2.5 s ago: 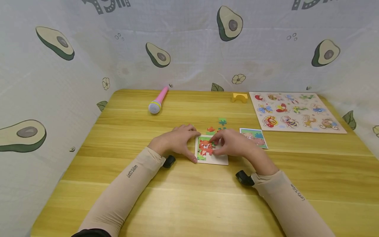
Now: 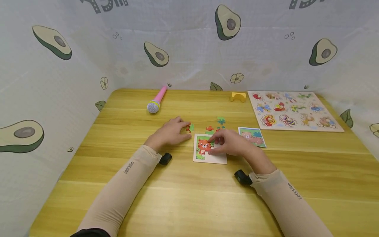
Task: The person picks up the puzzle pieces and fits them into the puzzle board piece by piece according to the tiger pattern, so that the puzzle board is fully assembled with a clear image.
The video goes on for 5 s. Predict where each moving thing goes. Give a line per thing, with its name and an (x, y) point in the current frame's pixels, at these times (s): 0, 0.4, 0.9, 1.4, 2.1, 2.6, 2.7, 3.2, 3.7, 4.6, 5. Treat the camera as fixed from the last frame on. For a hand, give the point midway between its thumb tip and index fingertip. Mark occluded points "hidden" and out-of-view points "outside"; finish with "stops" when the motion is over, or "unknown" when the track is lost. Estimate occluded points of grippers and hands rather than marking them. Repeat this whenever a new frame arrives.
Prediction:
orange and green tiger paws puzzle piece: (189, 128) (188, 131) (188, 132) (188, 134) (188, 134) (197, 142) (199, 144) (206, 153) (209, 155) (212, 157) (212, 157)
left hand: (198, 129) (197, 134) (197, 134) (196, 135) (195, 135) (204, 144) (205, 147) (213, 158) (216, 158) stops

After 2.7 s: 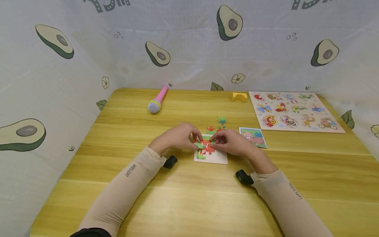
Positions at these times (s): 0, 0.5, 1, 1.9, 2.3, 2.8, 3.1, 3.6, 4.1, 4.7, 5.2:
orange and green tiger paws puzzle piece: (200, 144) (207, 153) (210, 155) stops
left hand: (206, 147) (214, 158) (217, 158) (220, 158) (219, 158) (219, 159) (219, 158) (210, 148) stops
right hand: (218, 146) (219, 145) (220, 144) (220, 144) (220, 144) (220, 144) (220, 144) (220, 144) (220, 144) (232, 134) (232, 129)

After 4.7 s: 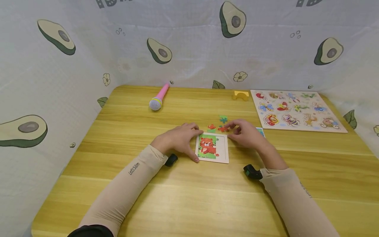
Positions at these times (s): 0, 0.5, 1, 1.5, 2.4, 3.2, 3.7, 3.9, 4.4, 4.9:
orange tiger back puzzle piece: (223, 129) (223, 129) (224, 131) (224, 131) (224, 132) (221, 147) stops
right hand: (234, 133) (234, 127) (234, 129) (235, 131) (234, 133) (231, 148) (229, 149) (227, 147) (225, 149) (224, 149)

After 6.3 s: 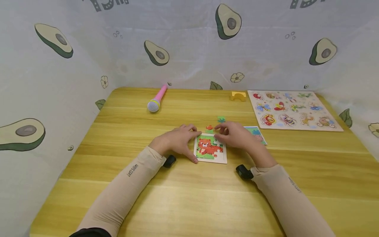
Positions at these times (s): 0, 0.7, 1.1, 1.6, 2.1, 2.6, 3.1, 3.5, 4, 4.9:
orange and green tiger hind leg puzzle piece: (210, 129) (209, 128) (213, 126) (218, 140) (219, 154) stops
right hand: (222, 134) (219, 129) (222, 125) (228, 139) (228, 152) (227, 153) stops

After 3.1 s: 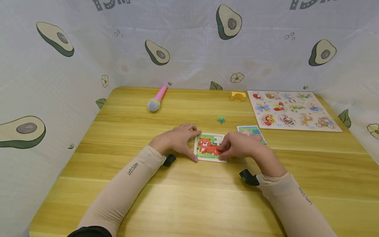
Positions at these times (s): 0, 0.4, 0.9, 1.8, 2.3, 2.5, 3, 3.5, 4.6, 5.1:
right hand: (226, 156) (226, 156) (226, 156) (226, 155) (227, 154) (226, 154) (226, 154) (226, 155) (225, 122) (225, 121)

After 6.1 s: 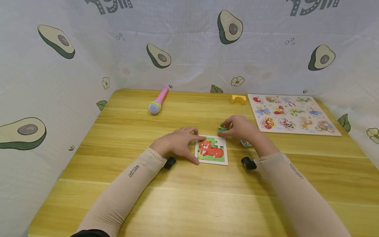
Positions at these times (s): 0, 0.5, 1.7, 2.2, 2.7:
green and blue foliage puzzle piece: (223, 129) (219, 141) stops
right hand: (227, 132) (223, 142) (225, 144) stops

